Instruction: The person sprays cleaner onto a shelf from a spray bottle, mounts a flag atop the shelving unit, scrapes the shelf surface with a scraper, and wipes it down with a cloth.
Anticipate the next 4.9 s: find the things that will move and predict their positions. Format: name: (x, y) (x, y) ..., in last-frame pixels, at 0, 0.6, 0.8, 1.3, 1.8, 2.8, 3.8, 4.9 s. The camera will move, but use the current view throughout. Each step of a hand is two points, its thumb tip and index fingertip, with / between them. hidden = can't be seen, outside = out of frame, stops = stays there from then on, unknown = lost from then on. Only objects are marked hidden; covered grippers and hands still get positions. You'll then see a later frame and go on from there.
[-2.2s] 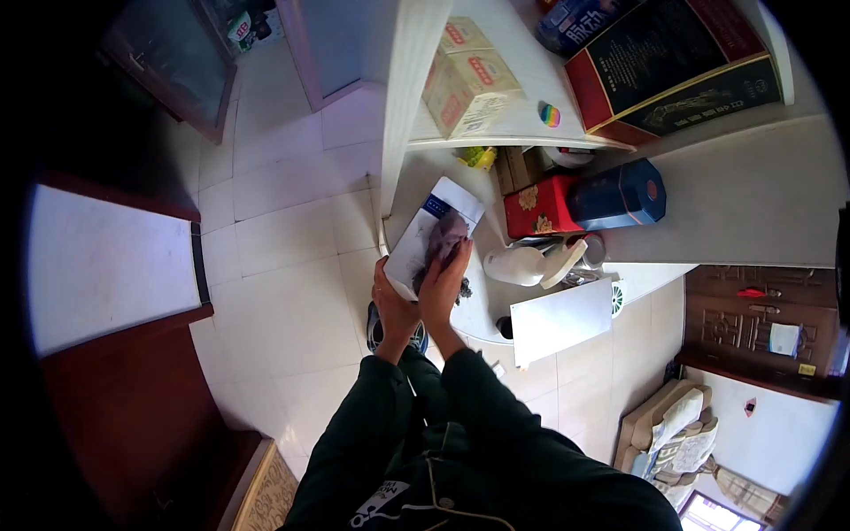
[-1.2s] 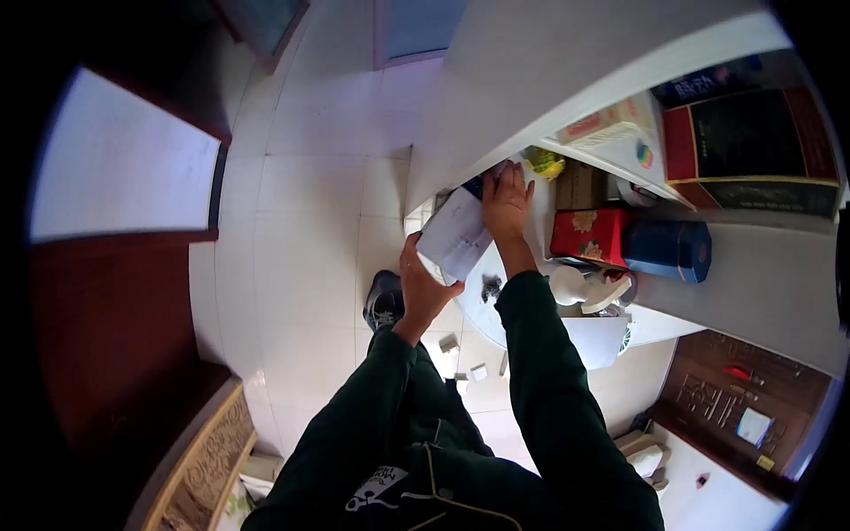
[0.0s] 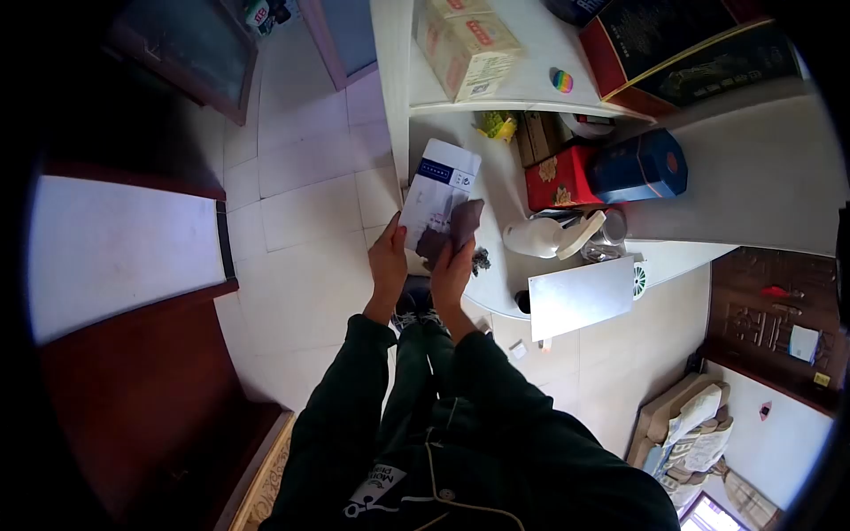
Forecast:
purple cleaning cloth: (452, 228) (442, 137) (438, 143) (395, 284) (404, 208) (440, 263) (465, 238) (441, 143)
left hand: (401, 225)/(397, 211) (410, 227)/(403, 212) (411, 226)/(407, 214) (374, 273)/(389, 265) (418, 206)/(405, 194) (424, 225)/(405, 199) (423, 224)/(411, 198) (425, 222)/(413, 195)
right hand: (450, 236)/(467, 223) (426, 139)/(446, 136) (429, 150)/(436, 131) (389, 303)/(385, 282) (435, 197)/(439, 169) (445, 247)/(453, 252) (456, 233)/(474, 224) (433, 152)/(439, 144)

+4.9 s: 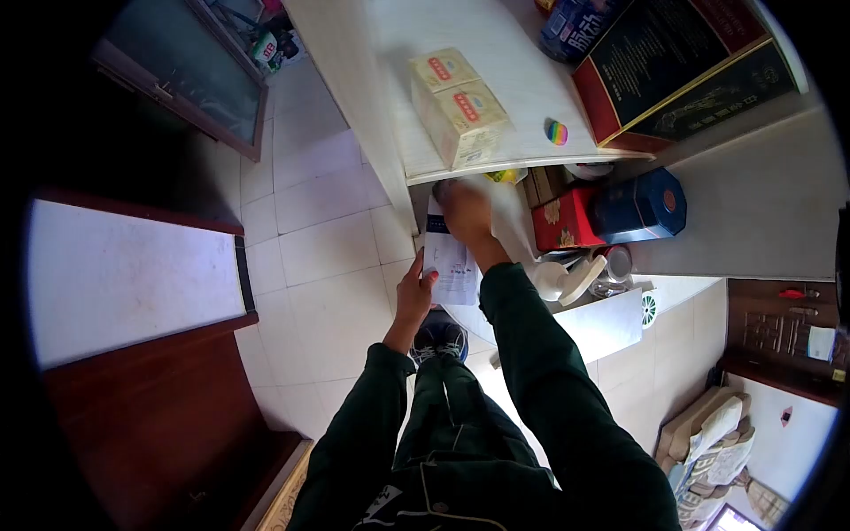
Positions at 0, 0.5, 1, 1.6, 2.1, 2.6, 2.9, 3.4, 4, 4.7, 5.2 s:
purple cleaning cloth: (448, 191) (434, 200) (466, 330) outside hidden hidden hidden hidden hidden hidden hidden
left hand: (435, 270)/(423, 244) (435, 271)/(422, 249) (429, 288)/(416, 263) outside/(663, 467) unknown
right hand: (440, 201)/(445, 193) (426, 217)/(420, 195) (485, 304)/(475, 291) (645, 501)/(751, 360) unknown

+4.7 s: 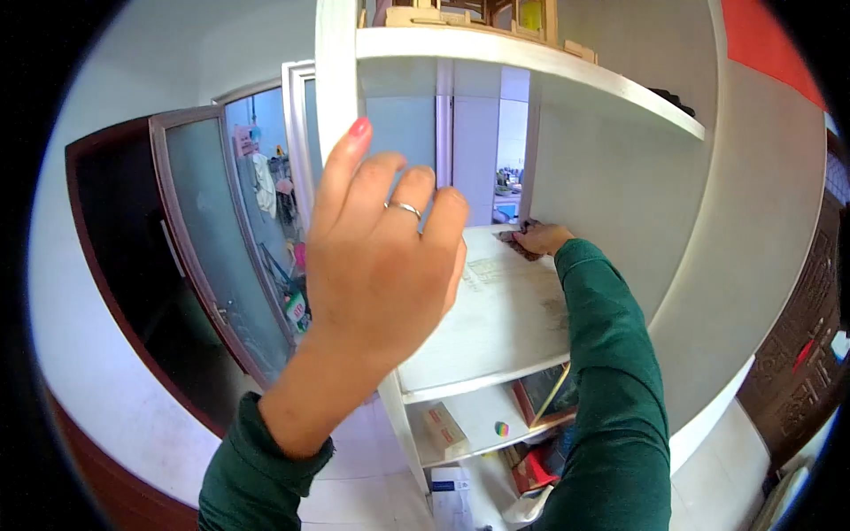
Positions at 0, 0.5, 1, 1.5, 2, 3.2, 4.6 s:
purple cleaning cloth: (522, 239) (476, 284) (563, 297) (589, 281) (564, 258) hidden (591, 316)
left hand: (439, 223)/(440, 208) (443, 226)/(449, 211) (441, 234)/(438, 228) (443, 234)/(443, 227) stops
right hand: (504, 234)/(518, 235) (430, 294)/(438, 268) (562, 305)/(557, 287) (569, 295)/(567, 268) (549, 275)/(557, 256) (406, 271)/(394, 256) (592, 325)/(590, 315)

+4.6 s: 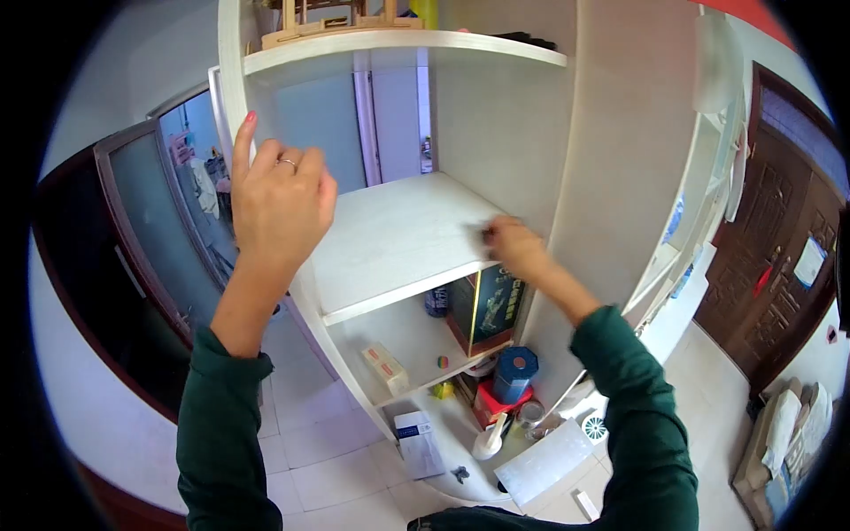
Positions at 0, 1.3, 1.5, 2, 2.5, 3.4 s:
purple cleaning cloth: (489, 238) hidden hidden (339, 255) (351, 367) (477, 274)
right hand: (491, 245)/(489, 237) (307, 231)/(308, 215) (307, 218)/(313, 210) (323, 245)/(322, 257) (376, 368)/(356, 352) (495, 273)/(487, 257)

